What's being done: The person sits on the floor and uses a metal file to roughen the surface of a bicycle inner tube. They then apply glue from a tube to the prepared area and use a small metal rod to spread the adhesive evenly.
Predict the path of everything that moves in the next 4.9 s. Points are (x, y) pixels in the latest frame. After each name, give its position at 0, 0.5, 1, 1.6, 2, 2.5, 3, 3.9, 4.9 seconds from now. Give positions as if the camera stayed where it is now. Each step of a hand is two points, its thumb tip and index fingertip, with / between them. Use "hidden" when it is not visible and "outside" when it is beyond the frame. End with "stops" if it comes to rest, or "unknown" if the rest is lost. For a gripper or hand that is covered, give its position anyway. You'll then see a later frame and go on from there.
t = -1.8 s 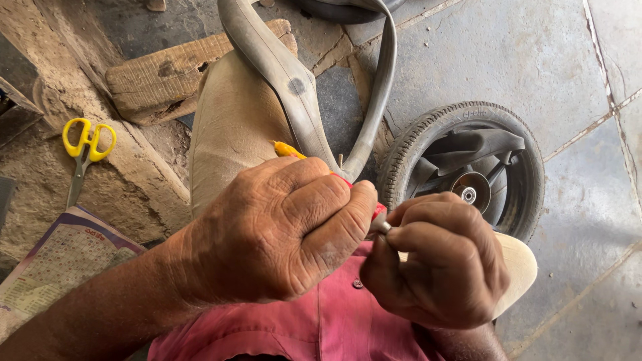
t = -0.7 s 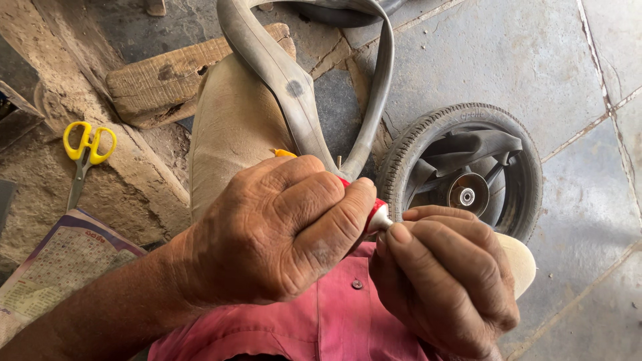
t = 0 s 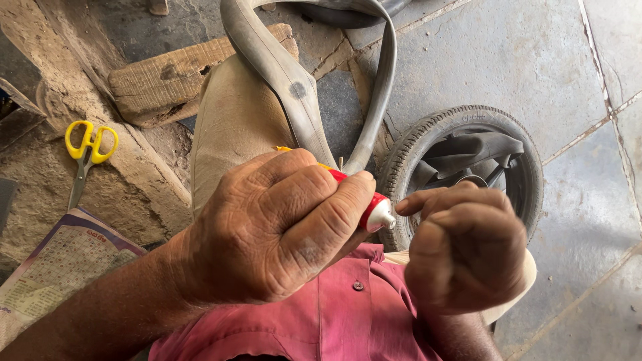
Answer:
red and yellow glue tube: (341, 180) (342, 181) (358, 171) (364, 76) (353, 63) (349, 65) (347, 62) (338, 148) (402, 93)
grey rubber inner tube: (294, 88) (294, 88) (294, 88) (294, 88) (294, 88) (294, 88) (294, 88) (294, 88) outside
left hand: (384, 223)/(374, 178) (385, 228)/(374, 185) (360, 210)/(357, 162) (230, 156)/(242, 138) (235, 162)/(244, 144) (240, 148)/(250, 154) (232, 144)/(241, 157) (361, 180)/(345, 111) (426, 105)/(412, 77)
right hand: (431, 218)/(447, 211) (401, 166)/(389, 141) (393, 155)/(369, 128) (398, 67)/(405, 50) (380, 49)/(390, 31) (374, 51)/(382, 32) (369, 49)/(379, 29) (371, 132)/(348, 113) (333, 129)/(344, 115)

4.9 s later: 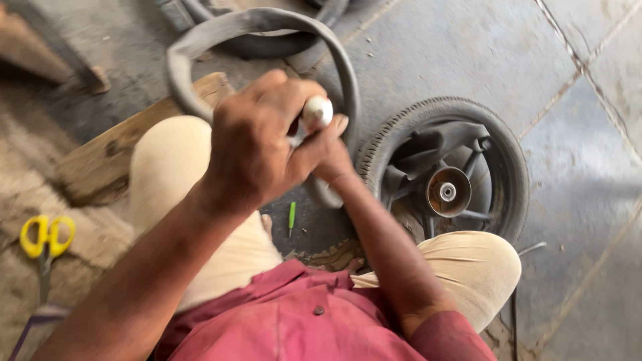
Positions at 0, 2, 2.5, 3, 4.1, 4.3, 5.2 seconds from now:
red and yellow glue tube: (311, 118) hidden hidden hidden (341, 182) (334, 182) (358, 205)
grey rubber inner tube: (256, 22) hidden hidden hidden (386, 99) stops
white thread spool: hidden hidden hidden hidden hidden (355, 181) (298, 161)
thin metal needle: hidden hidden hidden hidden hidden (363, 157) (409, 209)

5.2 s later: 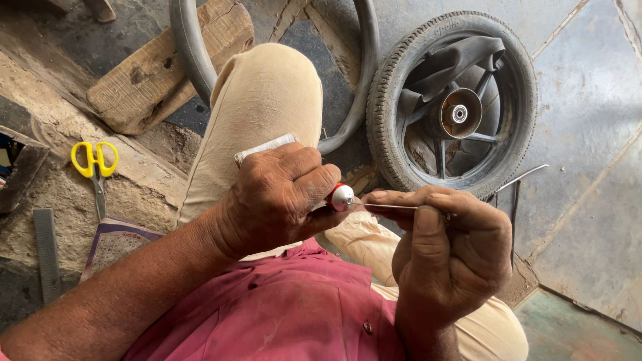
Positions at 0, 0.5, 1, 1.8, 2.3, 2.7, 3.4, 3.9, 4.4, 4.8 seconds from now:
thin metal needle: (391, 206) (392, 204) (377, 210) (363, 207) (364, 210) (364, 212) (362, 205) (366, 208) stops
left hand: (350, 204)/(329, 187) (353, 205)/(329, 184) (347, 205)/(329, 190) (341, 199)/(331, 180) (339, 200)/(328, 179) (344, 197)/(327, 184) (346, 204)/(324, 187) (343, 203)/(322, 189) (342, 196)/(325, 191) (336, 199)/(328, 190)
right hand: (433, 207)/(438, 204) (428, 207)/(437, 202) (402, 218)/(418, 210) (387, 210)/(397, 210) (375, 216)/(380, 217) (372, 218)/(380, 216) (387, 231)/(384, 220) (378, 221)/(367, 214) (377, 217)/(369, 207) (373, 219)/(375, 216)

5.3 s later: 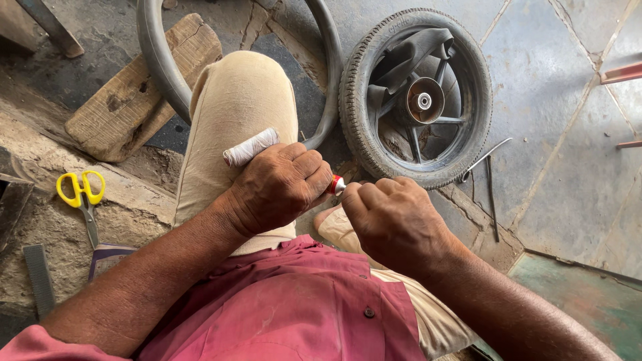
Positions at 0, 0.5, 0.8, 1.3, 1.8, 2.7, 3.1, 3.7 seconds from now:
red and yellow glue tube: (333, 185) (336, 185) (336, 188) (335, 187) (326, 198) (275, 172) stops
white thread spool: (251, 147) (251, 147) (251, 147) (251, 147) (256, 142) (266, 125) stops
thin metal needle: (356, 191) (357, 192) (363, 198) (491, 142) (415, 135) (304, 125) (294, 119) hidden
left hand: (329, 184)/(317, 179) (331, 186)/(319, 179) (335, 194)/(326, 176) (342, 191)/(327, 174) (334, 205)/(317, 189) (296, 181)/(282, 152) (297, 179)/(280, 154) (300, 173)/(283, 151)
right hand: (359, 199)/(359, 199) (363, 197)/(366, 195) (379, 205)/(375, 204) (506, 171)/(494, 161) (301, 132)/(291, 116) (337, 132)/(325, 121) (322, 126)/(311, 114) (297, 126)/(290, 124)

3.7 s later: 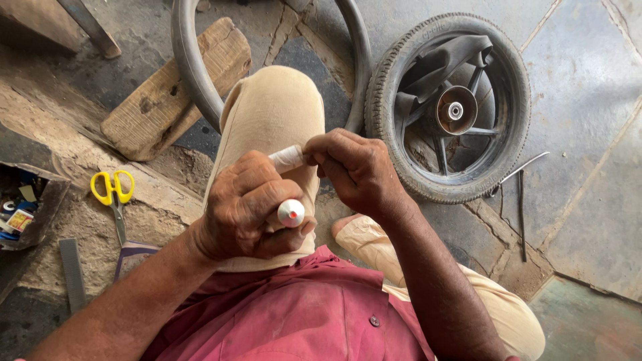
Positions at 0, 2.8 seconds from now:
red and yellow glue tube: (290, 213) (432, 193)
left hand: (318, 218)/(300, 195) (447, 219)/(435, 196)
right hand: (319, 156)/(311, 155) outside

